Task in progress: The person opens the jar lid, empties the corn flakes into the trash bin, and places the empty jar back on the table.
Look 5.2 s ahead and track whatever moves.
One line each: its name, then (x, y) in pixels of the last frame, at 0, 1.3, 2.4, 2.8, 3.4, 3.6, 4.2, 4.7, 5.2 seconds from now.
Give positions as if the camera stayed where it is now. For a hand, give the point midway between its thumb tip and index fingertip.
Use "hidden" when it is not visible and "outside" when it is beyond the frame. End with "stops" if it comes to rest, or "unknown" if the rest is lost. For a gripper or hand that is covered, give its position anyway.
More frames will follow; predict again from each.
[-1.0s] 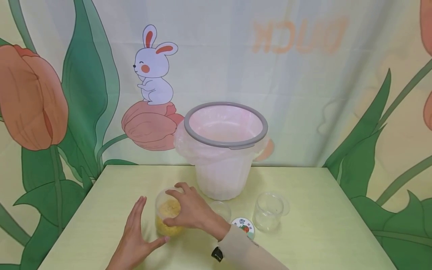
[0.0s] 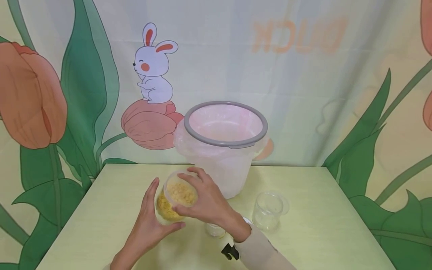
clear plastic corn flake jar: (175, 201) (186, 197) (200, 198) (200, 198) (203, 201) (203, 202) (204, 201) stops
round translucent plastic lid: (181, 191) (193, 190) (214, 194) (215, 195) (217, 199) (218, 199) (219, 197) (222, 196) (223, 197)
left hand: (172, 193) (187, 188) (202, 189) (203, 190) (205, 194) (206, 194) (207, 193) stops
right hand: (176, 185) (186, 183) (201, 180) (202, 185) (204, 199) (206, 202) (210, 181) (211, 180) (209, 190)

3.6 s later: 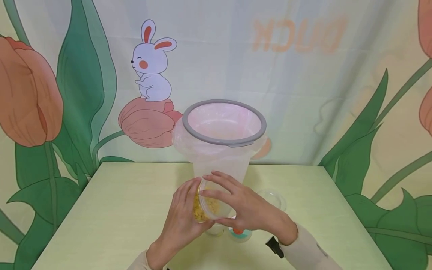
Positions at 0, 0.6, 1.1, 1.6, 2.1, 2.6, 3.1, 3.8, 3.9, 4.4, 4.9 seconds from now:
clear plastic corn flake jar: (202, 200) (203, 200) (204, 198) (205, 197) (205, 198) (204, 198) (204, 197) (202, 198) (200, 197) (190, 192) (175, 185)
left hand: (204, 193) (206, 192) (209, 190) (208, 189) (210, 191) (209, 191) (208, 190) (205, 189) (204, 188) (192, 184) (176, 178)
right hand: (205, 200) (209, 180) (209, 179) (208, 189) (210, 196) (209, 196) (210, 178) (206, 186) (207, 186) (209, 184) (201, 195)

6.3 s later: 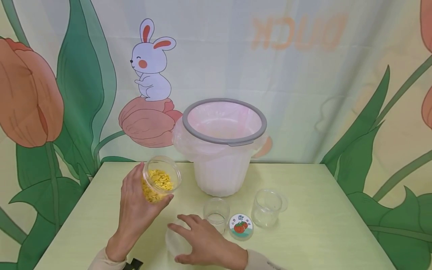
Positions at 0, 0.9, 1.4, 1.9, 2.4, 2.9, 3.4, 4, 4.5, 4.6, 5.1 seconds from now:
clear plastic corn flake jar: (159, 181) (160, 182) (161, 183) (161, 183) (163, 182) (167, 180) (169, 173) (176, 159) (178, 149) (178, 147) (180, 137)
round translucent plastic lid: (180, 240) (188, 243) stops
left hand: (160, 176) (161, 178) (162, 178) (162, 178) (164, 177) (167, 175) (170, 169) (177, 156) (178, 148) (178, 146) (179, 137)
right hand: (172, 230) (177, 235) (178, 234) (178, 224) (191, 207) (210, 192) (230, 173) (247, 145) (252, 122) (252, 119) (250, 112)

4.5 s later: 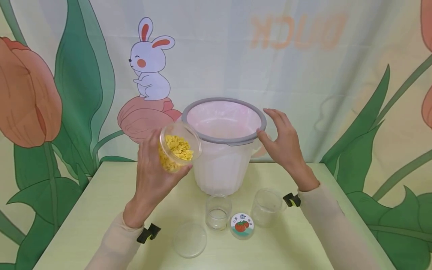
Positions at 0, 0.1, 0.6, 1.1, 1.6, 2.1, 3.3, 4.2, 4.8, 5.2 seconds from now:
clear plastic corn flake jar: (177, 149) (177, 147) (179, 137) (179, 120) (179, 114) (184, 105) (191, 92) (192, 96) (192, 98) (193, 100)
left hand: (177, 148) (177, 146) (178, 137) (179, 122) (178, 115) (183, 107) (193, 96) (197, 101) stops
right hand: (251, 122) (251, 119) (249, 111) (251, 113) stops

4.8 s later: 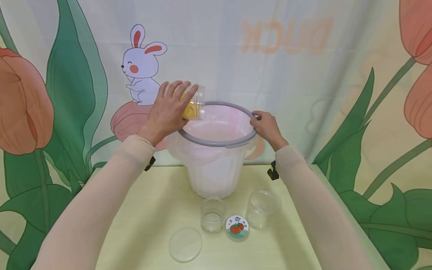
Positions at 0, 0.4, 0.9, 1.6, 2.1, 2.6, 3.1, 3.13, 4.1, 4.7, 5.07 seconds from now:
clear plastic corn flake jar: (185, 102) (186, 103) (187, 104) (189, 105) (189, 106) (190, 106) (192, 106) (192, 106) hidden hidden (200, 105)

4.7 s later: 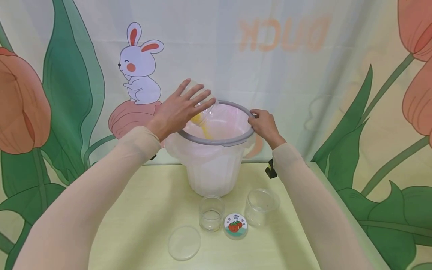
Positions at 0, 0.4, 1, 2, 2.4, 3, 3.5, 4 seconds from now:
clear plastic corn flake jar: hidden (197, 103) (200, 105) (202, 108) (202, 104) (201, 102) (196, 94) (193, 89)

